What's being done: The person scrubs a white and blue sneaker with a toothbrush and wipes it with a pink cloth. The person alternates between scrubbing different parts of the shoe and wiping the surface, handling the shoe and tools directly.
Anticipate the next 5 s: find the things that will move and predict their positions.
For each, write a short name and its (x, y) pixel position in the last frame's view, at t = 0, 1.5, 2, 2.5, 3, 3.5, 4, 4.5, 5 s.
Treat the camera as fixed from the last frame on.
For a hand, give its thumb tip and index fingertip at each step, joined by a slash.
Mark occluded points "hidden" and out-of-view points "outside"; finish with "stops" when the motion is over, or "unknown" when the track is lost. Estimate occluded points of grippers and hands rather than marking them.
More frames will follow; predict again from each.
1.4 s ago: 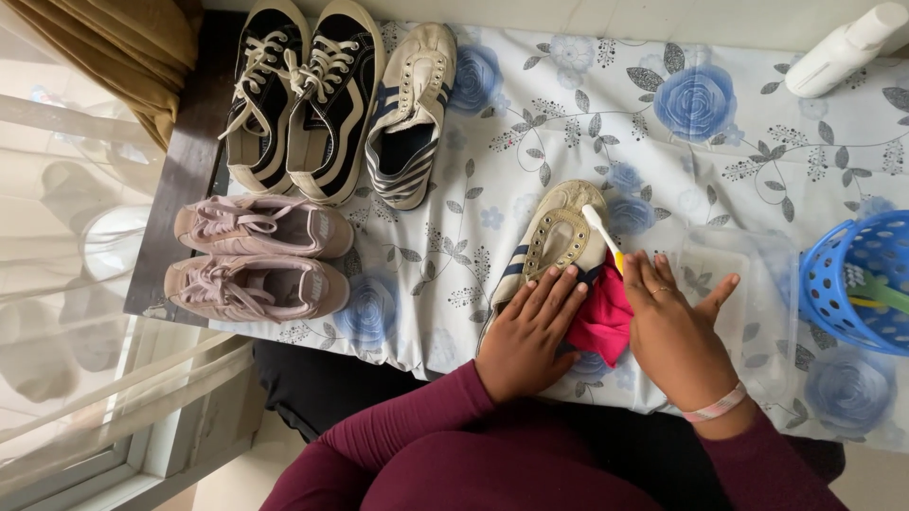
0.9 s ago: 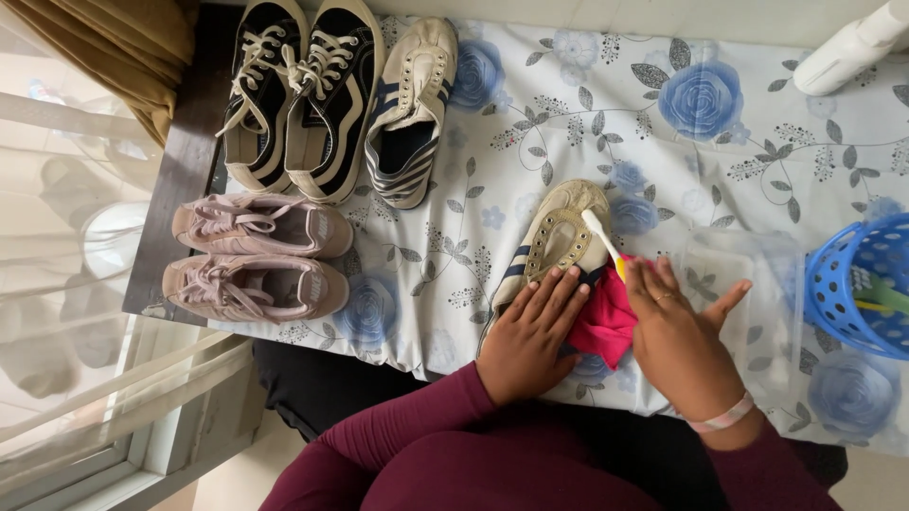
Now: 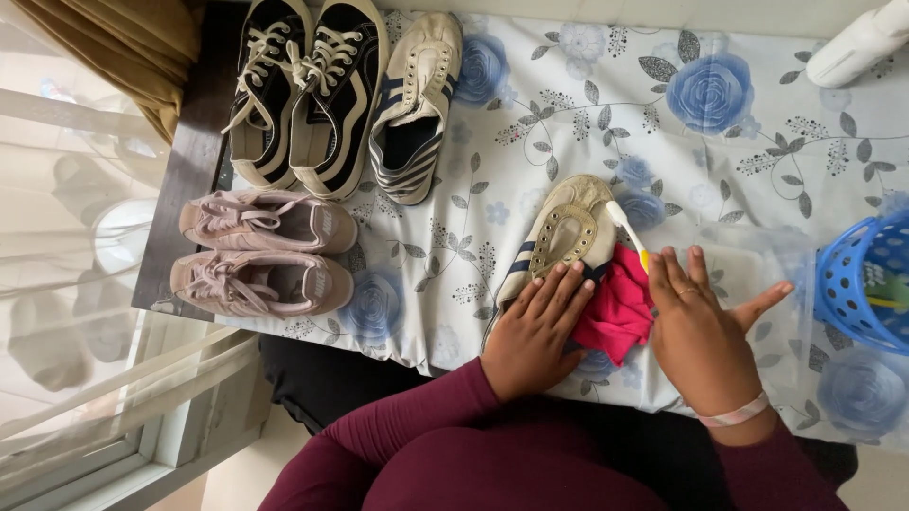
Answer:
white and yellow toothbrush: (646, 263) (658, 282) (651, 293) (634, 253) (636, 266) (645, 294) (628, 241) (662, 267) (633, 261)
left hand: (587, 353)/(591, 284) (590, 351)/(592, 282) (591, 352)/(593, 282) (591, 352)/(594, 282) (592, 353)/(595, 282) (585, 358)/(595, 281) (584, 358)/(594, 280) (565, 349)/(591, 281) (540, 344)/(552, 261)
right hand: (666, 314)/(650, 262) (677, 329)/(659, 280) (676, 338)/(653, 292) (660, 310)/(640, 249) (666, 319)/(643, 261) (682, 335)/(658, 299) (654, 290)/(635, 237) (681, 322)/(667, 262) (653, 311)/(638, 259)

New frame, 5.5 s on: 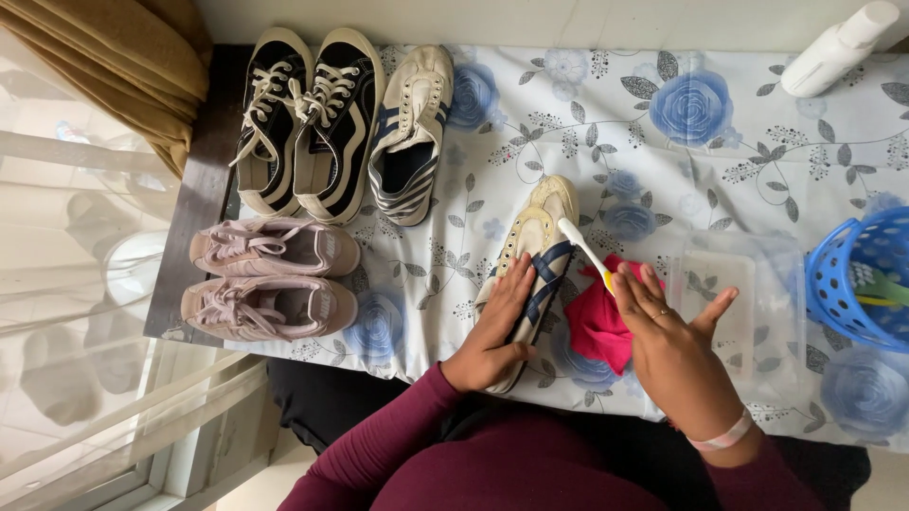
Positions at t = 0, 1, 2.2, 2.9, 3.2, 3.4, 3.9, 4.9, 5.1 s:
white and blue laceless sneaker: (533, 273) (530, 273) (544, 267) (548, 268) (551, 268) (551, 269) (552, 272) (561, 280) (553, 283)
white and yellow toothbrush: (611, 282) (610, 255) (636, 291) (628, 255) (645, 300) (636, 271) (709, 278) (753, 338) (753, 338)
pink cloth: (601, 317) (601, 317) (601, 317) (601, 317) (601, 317) (601, 317) (601, 317) (601, 317) (622, 298)
left hand: (527, 354)/(535, 269) (530, 352)/(533, 269) (547, 357)/(567, 286) (548, 357)/(568, 287) (550, 358)/(569, 286) (555, 358)/(577, 292) (559, 356)/(586, 299) (569, 350)/(595, 303) (556, 352)/(587, 305)
right hand: (637, 323)/(614, 276) (642, 302)/(613, 250) (676, 340)/(638, 287) (667, 306)/(632, 250) (702, 350)/(650, 294) (692, 318)/(641, 265) (729, 347)/(718, 277) (655, 353)/(656, 309) (605, 338)/(599, 321)

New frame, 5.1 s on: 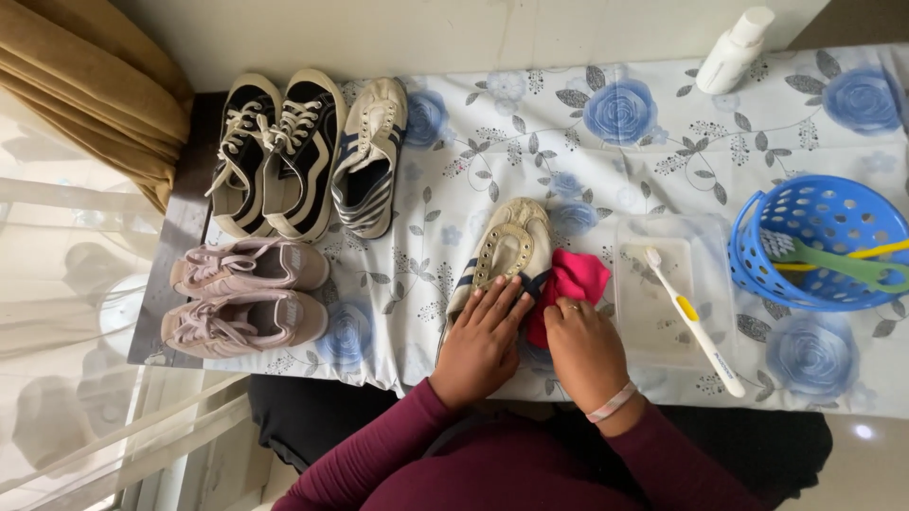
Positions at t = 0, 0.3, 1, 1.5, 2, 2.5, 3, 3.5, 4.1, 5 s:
pink cloth: (570, 288) (545, 284) (566, 273) (564, 284) (564, 284) (567, 282) (579, 283) stops
left hand: (509, 342)/(530, 294) (504, 355)/(525, 306) (504, 348)/(527, 301) (502, 349)/(523, 299) (508, 348)/(523, 300) (499, 330)/(495, 291) (448, 323)/(463, 284) (526, 333)/(538, 302) (511, 330)/(523, 288) (524, 337)/(532, 289)
right hand: (558, 327)/(551, 312) (568, 249)/(565, 238) (547, 265)/(540, 237) (554, 284)/(547, 261) (552, 281)/(545, 263) (535, 300)/(530, 274) (477, 337)/(511, 273) (528, 288)/(537, 249) (541, 297)/(534, 263) (541, 365)/(543, 365)

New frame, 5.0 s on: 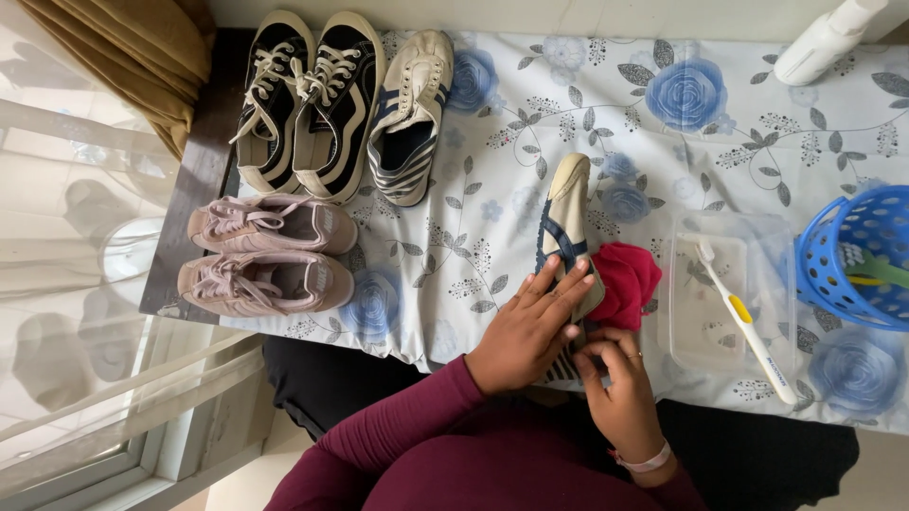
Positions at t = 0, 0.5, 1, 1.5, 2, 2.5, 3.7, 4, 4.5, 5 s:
white and blue laceless sneaker: (567, 260) (568, 262) (577, 264) (590, 268) (590, 266) (591, 269) (588, 264) (588, 263) (592, 263) (595, 271)
white and yellow toothbrush: (744, 317) (744, 317) (744, 317) (744, 317) (724, 317) (720, 326) (701, 331) (714, 322) (718, 324) (706, 335)
left hand: (575, 328)/(588, 279) (606, 364)/(600, 286) (627, 375)/(656, 325) (640, 378)/(669, 326) (638, 375)/(663, 333) (635, 375)/(664, 333) (634, 372)/(663, 333) (636, 372)/(662, 334) (640, 346)/(637, 284) (615, 380)/(606, 270)
right hand: (580, 357)/(581, 356) (583, 362)/(586, 352) (663, 357)/(667, 329) (666, 365)/(677, 330) (743, 353)/(725, 304) (717, 344)/(715, 306) (705, 369)/(696, 306) (720, 365)/(715, 297) (722, 364)/(717, 301) (719, 383)/(704, 315)

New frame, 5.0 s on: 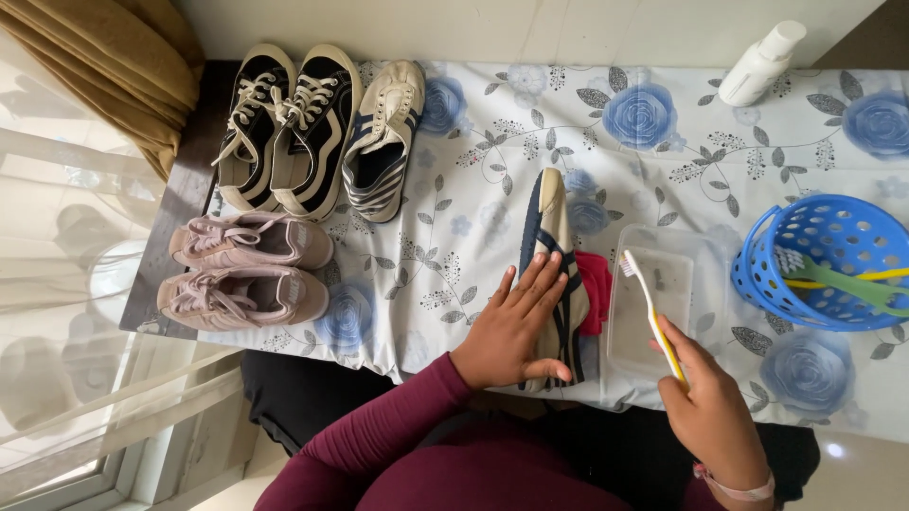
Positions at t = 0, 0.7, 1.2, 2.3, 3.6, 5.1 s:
white and yellow toothbrush: (662, 336) (610, 415) (608, 400) (580, 388) (577, 397) (588, 360)
left hand: (573, 380)/(564, 276) (539, 422)/(566, 292) (541, 419)/(561, 290) (521, 395)/(567, 274) (538, 316)/(560, 271) (527, 380)/(551, 268)
right hand: (675, 383)/(660, 318) (651, 424)/(614, 420) (660, 417)/(612, 406) (628, 398)/(582, 387) (624, 401)/(580, 397) (640, 383)/(593, 358)

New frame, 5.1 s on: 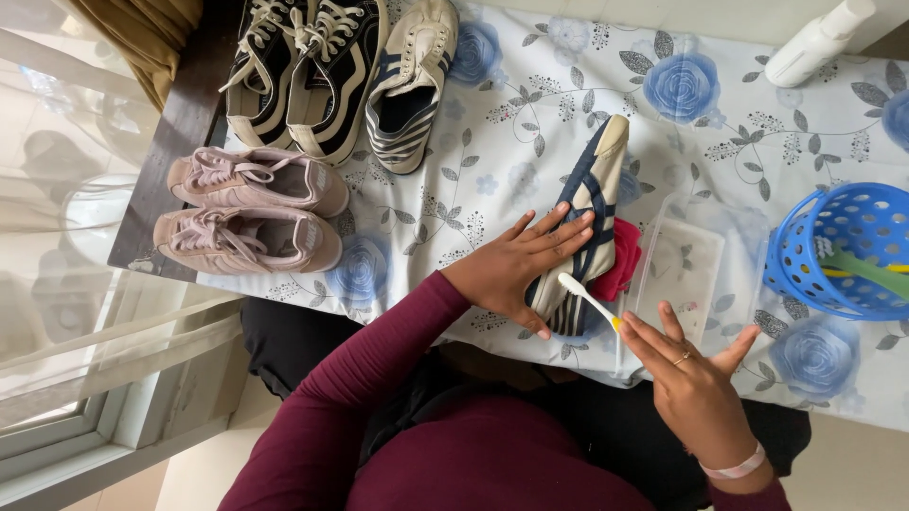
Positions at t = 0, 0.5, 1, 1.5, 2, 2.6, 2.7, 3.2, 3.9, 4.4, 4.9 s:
white and blue laceless sneaker: (584, 227) (582, 226) (582, 224) (581, 226) (591, 225) (593, 226) (592, 226) (593, 232) (598, 239) (597, 233) (595, 230)
white and yellow toothbrush: (621, 326) (609, 345) (611, 347) (617, 338) (705, 301) (707, 292) (687, 303) (711, 311) (640, 331) (639, 310) (645, 311)
left hand: (547, 344)/(589, 232) (547, 343)/(586, 228) (543, 347)/(587, 231) (543, 347)/(587, 231) (556, 349)/(596, 235) (569, 336)/(591, 245) (566, 342)/(592, 247) (560, 353)/(593, 249) (549, 349)/(600, 257) (557, 334)/(598, 256) (564, 329)/(596, 253)
right hand: (661, 355)/(621, 326) (646, 371)/(607, 348) (653, 369)/(610, 350) (658, 358)/(616, 337) (722, 354)/(713, 299) (723, 348)/(712, 293) (703, 352)/(693, 300) (727, 358)/(714, 298) (685, 350)/(641, 335) (697, 329)/(640, 317) (707, 342)/(646, 315)

